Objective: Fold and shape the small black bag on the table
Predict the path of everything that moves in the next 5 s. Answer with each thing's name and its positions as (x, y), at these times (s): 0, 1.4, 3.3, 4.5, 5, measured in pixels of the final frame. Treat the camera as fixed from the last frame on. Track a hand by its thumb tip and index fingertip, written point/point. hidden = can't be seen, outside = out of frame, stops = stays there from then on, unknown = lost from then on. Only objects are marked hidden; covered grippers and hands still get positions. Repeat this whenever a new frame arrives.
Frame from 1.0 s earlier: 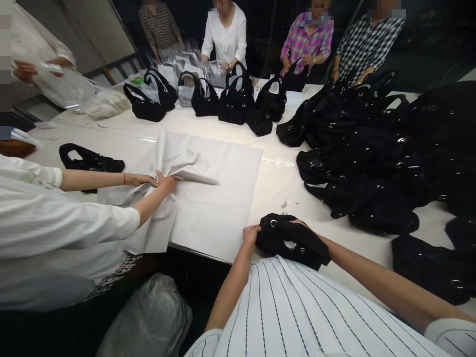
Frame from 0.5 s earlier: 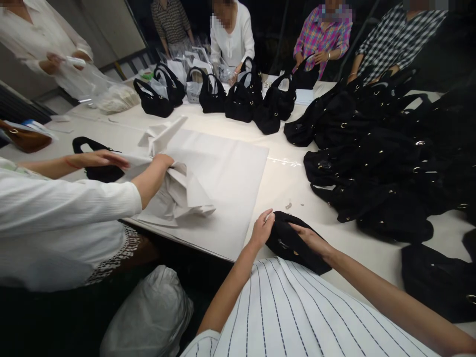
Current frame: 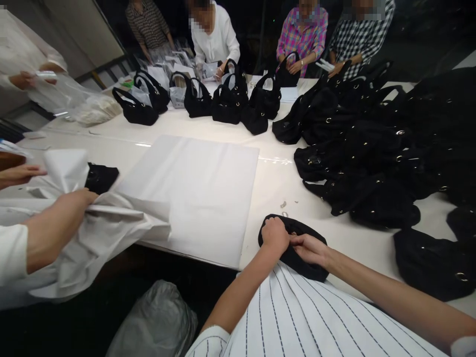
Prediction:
small black bag with gold rings: (295, 246) (293, 241) (295, 233) (294, 226) (294, 227)
left hand: (285, 231)/(283, 225) (273, 224)/(273, 225) (295, 224)/(286, 223) (290, 229)/(291, 227) (290, 229)/(292, 229)
right hand: (290, 244)/(289, 234) (300, 232)/(296, 233) (306, 234)/(307, 231) (296, 228)/(293, 225) (296, 230)/(292, 223)

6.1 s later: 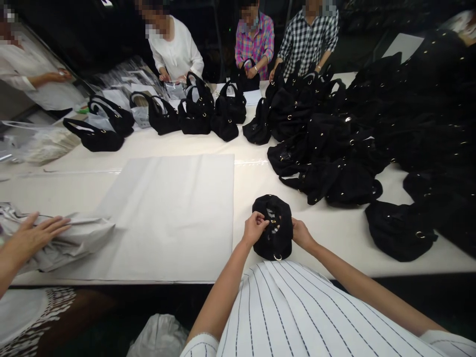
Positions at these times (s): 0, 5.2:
right hand: (281, 227)/(281, 229) (291, 207)/(281, 205)

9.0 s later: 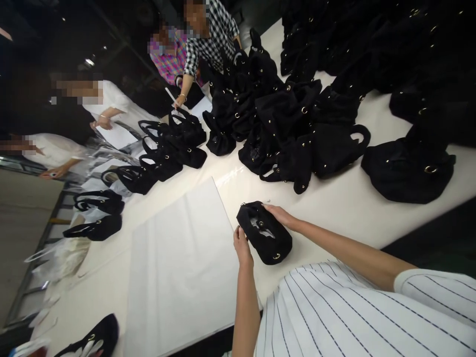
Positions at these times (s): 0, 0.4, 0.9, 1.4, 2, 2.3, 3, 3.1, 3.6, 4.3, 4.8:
left hand: (244, 229)/(243, 227) (258, 233)/(251, 236) (262, 231)/(259, 230) (264, 232)/(264, 230) (266, 232)/(267, 233) (266, 233)/(265, 233) (255, 234)/(248, 233) (257, 232)/(250, 233) (264, 230)/(261, 228) (264, 232)/(260, 230) (266, 228)/(259, 228)
right hand: (265, 206)/(259, 206) (261, 229)/(263, 222) (263, 229)/(266, 228) (266, 230)/(266, 227) (267, 230)/(271, 233) (272, 225)/(269, 226) (268, 228)/(268, 217) (265, 231)/(267, 220) (267, 230)/(272, 228) stops

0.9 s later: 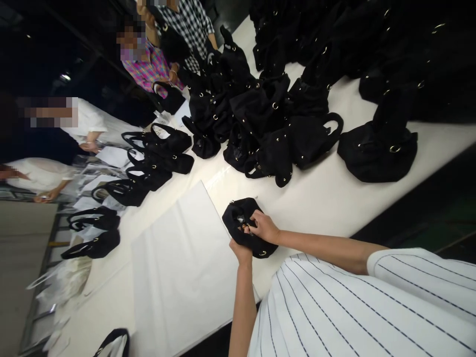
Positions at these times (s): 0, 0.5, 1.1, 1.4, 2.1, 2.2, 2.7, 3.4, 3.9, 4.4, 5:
right hand: (249, 226)/(251, 224) (251, 226)/(251, 224) (252, 226)/(256, 229) (256, 220)/(253, 222) (253, 224)/(253, 213) (250, 227)/(251, 216) (253, 226)/(257, 223) (252, 226)/(251, 223) (254, 225)/(254, 223) (253, 225)/(257, 224) (256, 224)/(246, 218)

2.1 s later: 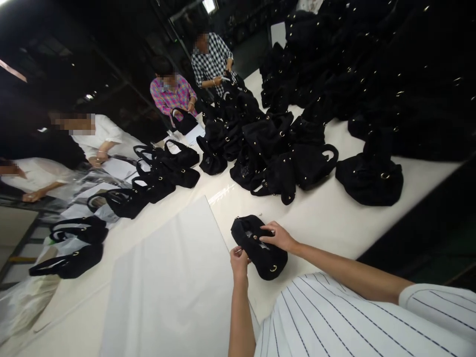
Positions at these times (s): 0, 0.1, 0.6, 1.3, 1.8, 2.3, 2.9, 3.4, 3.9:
left hand: (249, 246)/(242, 246) (251, 244)/(244, 245) (258, 241)/(255, 240) (258, 243)/(254, 241) (260, 239)/(253, 240) (258, 238)/(250, 241) stops
right hand: (261, 238)/(261, 228) (259, 241)/(260, 231) (261, 241)/(265, 239) (261, 241)/(259, 237) (263, 239)/(262, 237) (261, 240)/(266, 239) (265, 238)/(255, 232) (262, 239)/(256, 238) (269, 271)/(260, 237)

